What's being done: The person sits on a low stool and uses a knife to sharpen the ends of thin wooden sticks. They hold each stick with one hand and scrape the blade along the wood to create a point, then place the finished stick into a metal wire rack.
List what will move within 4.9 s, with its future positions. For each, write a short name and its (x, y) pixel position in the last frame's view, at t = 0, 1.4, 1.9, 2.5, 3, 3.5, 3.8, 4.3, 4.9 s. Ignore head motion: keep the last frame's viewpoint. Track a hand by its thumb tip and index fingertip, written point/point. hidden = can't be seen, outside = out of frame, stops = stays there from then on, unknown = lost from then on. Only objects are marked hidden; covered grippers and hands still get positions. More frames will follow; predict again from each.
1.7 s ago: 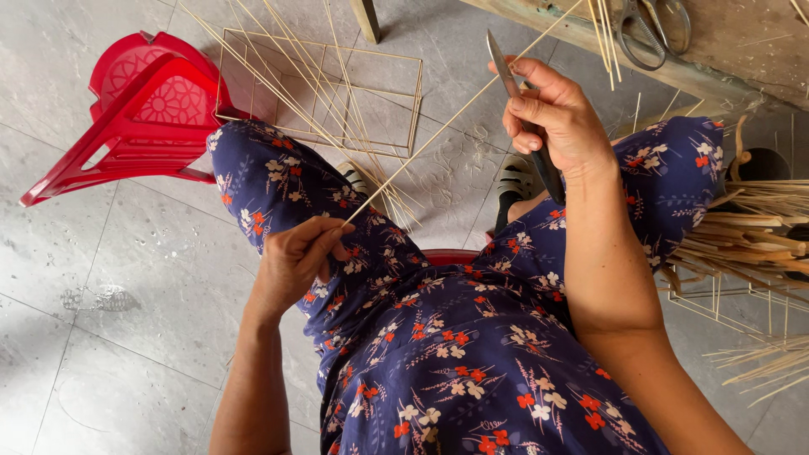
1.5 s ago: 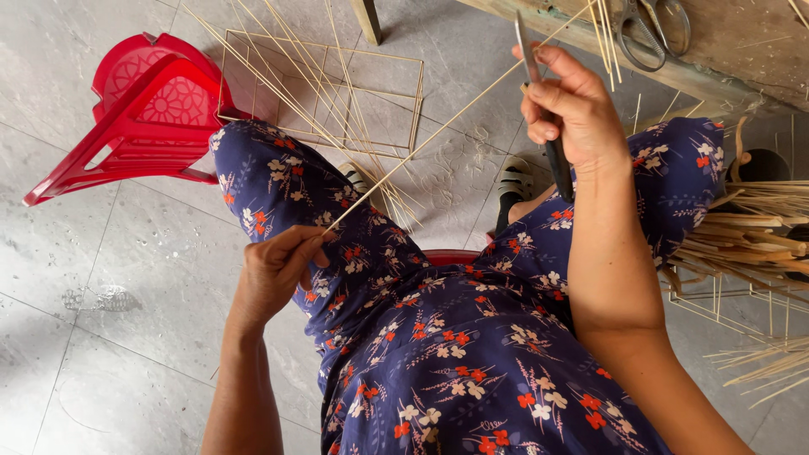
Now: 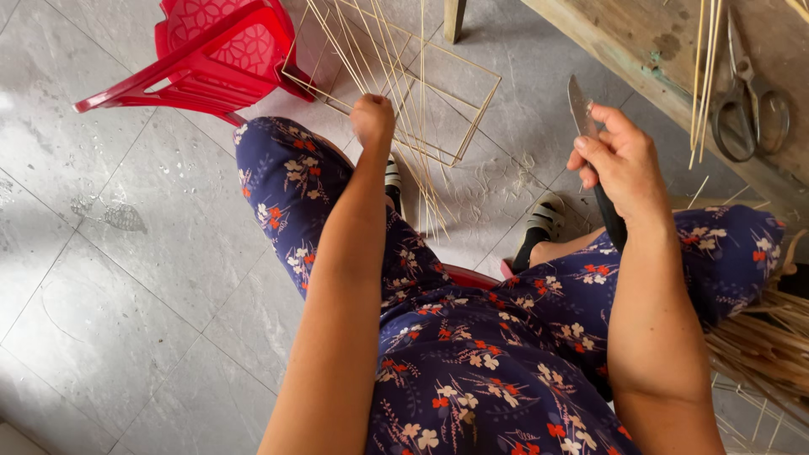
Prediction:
black-handled knife: (597, 164) (538, 216) (605, 179) (744, 176) (762, 183) (742, 173) (690, 165) (555, 242) (626, 270)
long wooden stick: hidden hidden hidden (757, 45) (714, 6) outside outside (528, 36) (517, 125)
left hand: (384, 98)/(381, 100) (515, 177)/(515, 168) (523, 165)/(505, 171) (599, 140)/(608, 125) (682, 109)/(663, 121) (629, 112)/(624, 111) (566, 141)/(566, 131) (547, 179)/(548, 171) (588, 225)/(596, 214)
right hand: (578, 141)/(581, 112) (519, 214)/(507, 172) (589, 152)/(586, 150) outside outside outside/(782, 116) (711, 122)/(697, 105) (554, 186)/(541, 191) (593, 242)/(598, 238)

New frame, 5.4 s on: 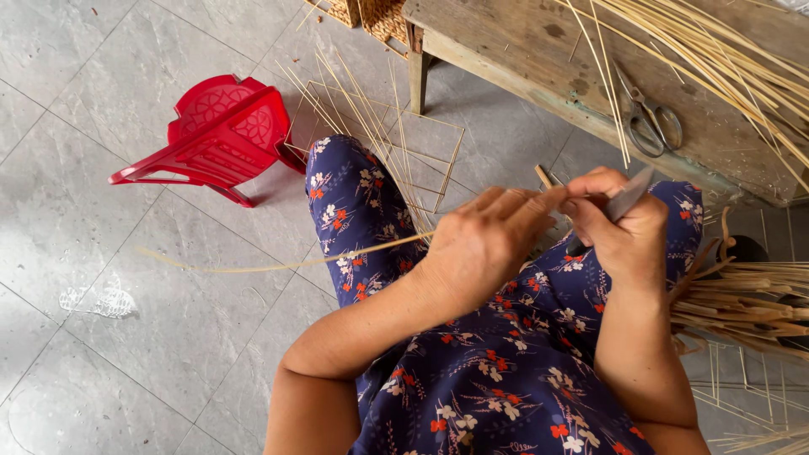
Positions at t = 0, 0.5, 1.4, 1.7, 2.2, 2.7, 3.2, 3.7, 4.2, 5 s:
black-handled knife: (609, 211) (561, 239) (556, 258) (556, 257) (732, 235) (595, 225) (586, 199) (568, 213) (564, 261) (549, 265)
long wooden stick: (348, 255) (415, 259) (418, 264) (420, 259) (555, 202) (309, 94) (377, 190) (456, 254) (416, 284) (418, 284)
left hand: (553, 223)/(562, 183) (510, 206)/(518, 184) (530, 215)/(533, 195) (533, 206)/(520, 193) (430, 246)/(437, 238) (345, 133)/(351, 122) (414, 199)/(418, 191) (513, 243)/(517, 194) (515, 214)/(524, 186) (523, 217)/(532, 193)
right hand: (567, 199)/(568, 193) (592, 216)/(562, 159) (583, 239)/(559, 174) (568, 240)/(549, 173) (792, 176)/(769, 200) (618, 198)/(585, 163) (571, 177)/(558, 182) (536, 205)/(529, 209) (601, 240)/(541, 172) (562, 241)/(543, 185)

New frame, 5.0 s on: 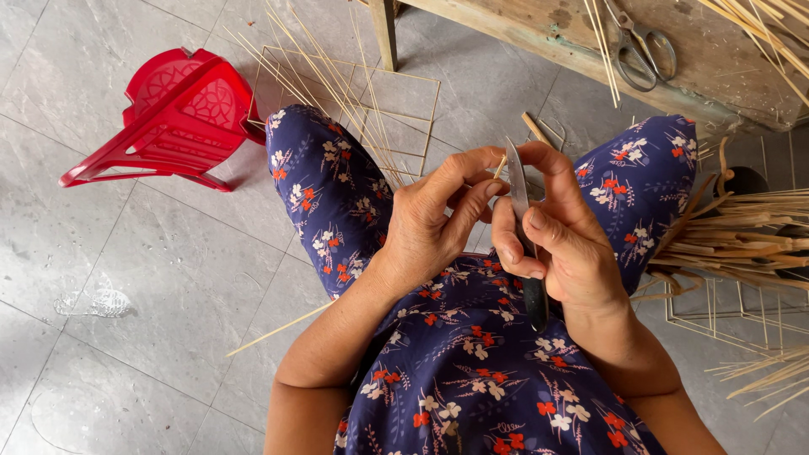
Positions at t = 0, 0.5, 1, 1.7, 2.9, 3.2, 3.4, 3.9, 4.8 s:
black-handled knife: (526, 234) (525, 233) (522, 228) (549, 216) outside (544, 172) (511, 192) (522, 171) (530, 170)
long wooden stick: (373, 278) (372, 273) (373, 270) (463, 178) (486, 138) (493, 127) (478, 124) (491, 153) (499, 147)
left hand: (495, 185)/(501, 157) (488, 179)/(499, 148) (476, 170)/(492, 143) (480, 187)/(484, 146) (445, 120)/(450, 77) (425, 126)/(472, 176) (429, 172)/(451, 206) (435, 257)/(441, 277) (477, 159)/(489, 175)
right hand: (536, 207)/(513, 147) (534, 207)/(513, 147) (529, 199)/(508, 140) (561, 175)/(530, 117) (776, 72)/outside (500, 176)/(480, 139) (479, 203)/(464, 168) (507, 164)/(505, 118) (507, 159)/(518, 111)

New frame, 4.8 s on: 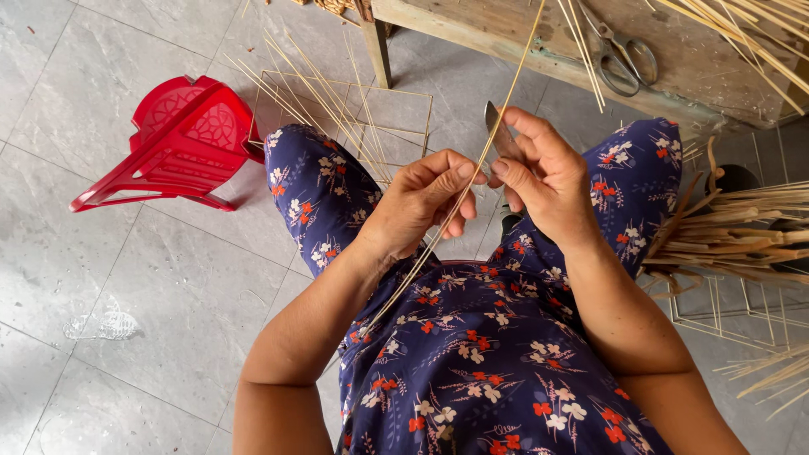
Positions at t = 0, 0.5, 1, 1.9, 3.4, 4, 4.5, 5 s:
black-handled knife: (518, 171) (549, 144) (591, 116) (556, 146) (671, 25) (642, 28) (516, 54) (509, 247)
long wooden stick: (487, 149) (512, 124) (528, 130) (437, 107) (619, 51) (566, 79) (478, 114) (465, 218)
thin split wooden strip: hidden hidden hidden (431, 97) outside (490, 99) stops
left hand: (464, 162)/(478, 177) (444, 212)/(451, 220) (422, 249)/(426, 258) (405, 191)/(415, 198) outside (473, 96)/(508, 51) (476, 210)/(490, 192) (458, 218)/(470, 197)
right hand: (495, 161)/(503, 114) (529, 128)/(544, 79) (574, 89)/(598, 37) (536, 112)/(533, 98) outside outside (491, 27)/(483, 30) (474, 201)/(467, 204)

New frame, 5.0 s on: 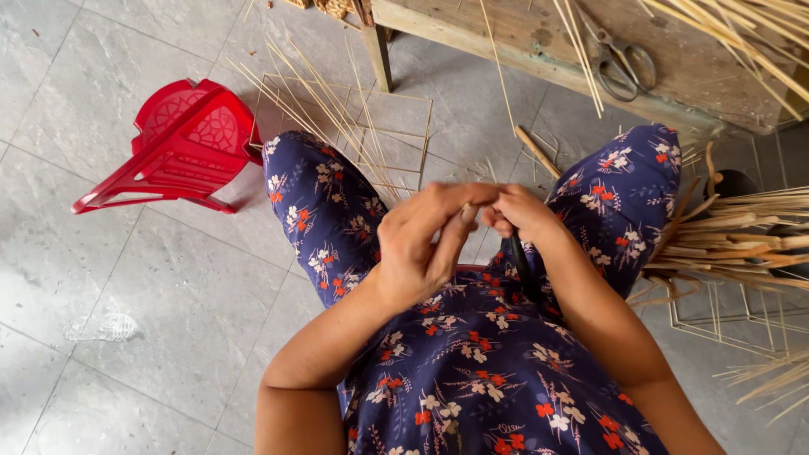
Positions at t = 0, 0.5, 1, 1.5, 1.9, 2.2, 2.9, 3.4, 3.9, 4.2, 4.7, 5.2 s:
black-handled knife: (516, 240) (553, 270) (553, 300) (547, 297) (547, 297) (545, 297) (544, 293) (546, 293) (546, 298) (542, 297) (537, 295) (532, 292)
long wooden stick: (473, 209) (505, 218) (512, 223) (516, 217) (519, 214) (518, 212) (515, 211) (513, 210) (505, 206) (504, 209) (498, 209) (491, 197)
left hand: (470, 205)/(484, 182) (508, 225)/(520, 197) (513, 232)/(524, 197) (510, 230)/(522, 192) (504, 227)/(522, 195) (495, 222)/(522, 196) (495, 222)/(511, 194) (500, 222)/(513, 192) (504, 228)/(507, 199) (498, 218)/(501, 198) (501, 219)/(504, 202) (499, 201)/(492, 191)
right hand: (480, 193)/(472, 197) (564, 244)/(527, 182) (565, 271)/(531, 205) (558, 267)/(531, 201) (559, 268)/(530, 201) (555, 268)/(527, 203) (552, 254)/(524, 197) (553, 254)/(518, 197) (548, 256)/(511, 199) (545, 255)/(506, 198) (540, 254)/(504, 199) (526, 240)/(496, 188)

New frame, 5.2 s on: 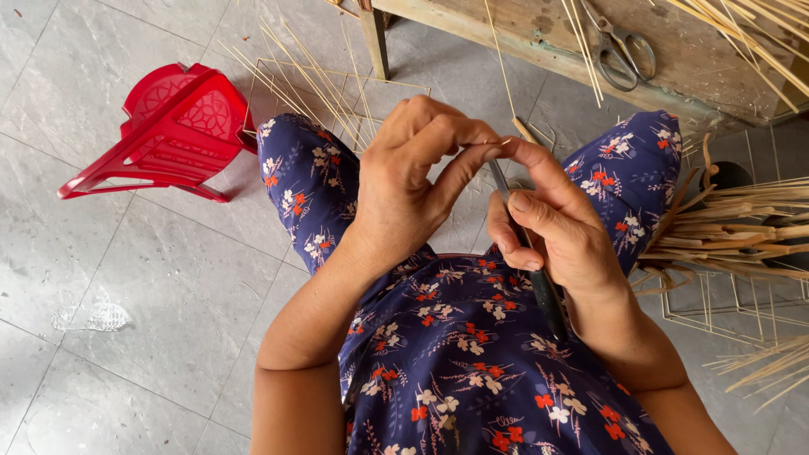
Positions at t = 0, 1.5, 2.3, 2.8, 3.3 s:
black-handled knife: (526, 244) (542, 227) (532, 234) (524, 238) (497, 241)
long wooden stick: (488, 145) (507, 126) (496, 135) (488, 138) (448, 148)
left hand: (495, 145)/(489, 131) (497, 148)/(476, 107) (487, 148)/(478, 136) (498, 140)/(493, 124) (461, 52)/(450, 52)
right hand: (521, 190)/(492, 143) (538, 170)/(505, 128) (527, 181)/(497, 133) (504, 180)/(478, 133) (465, 184)/(445, 159)

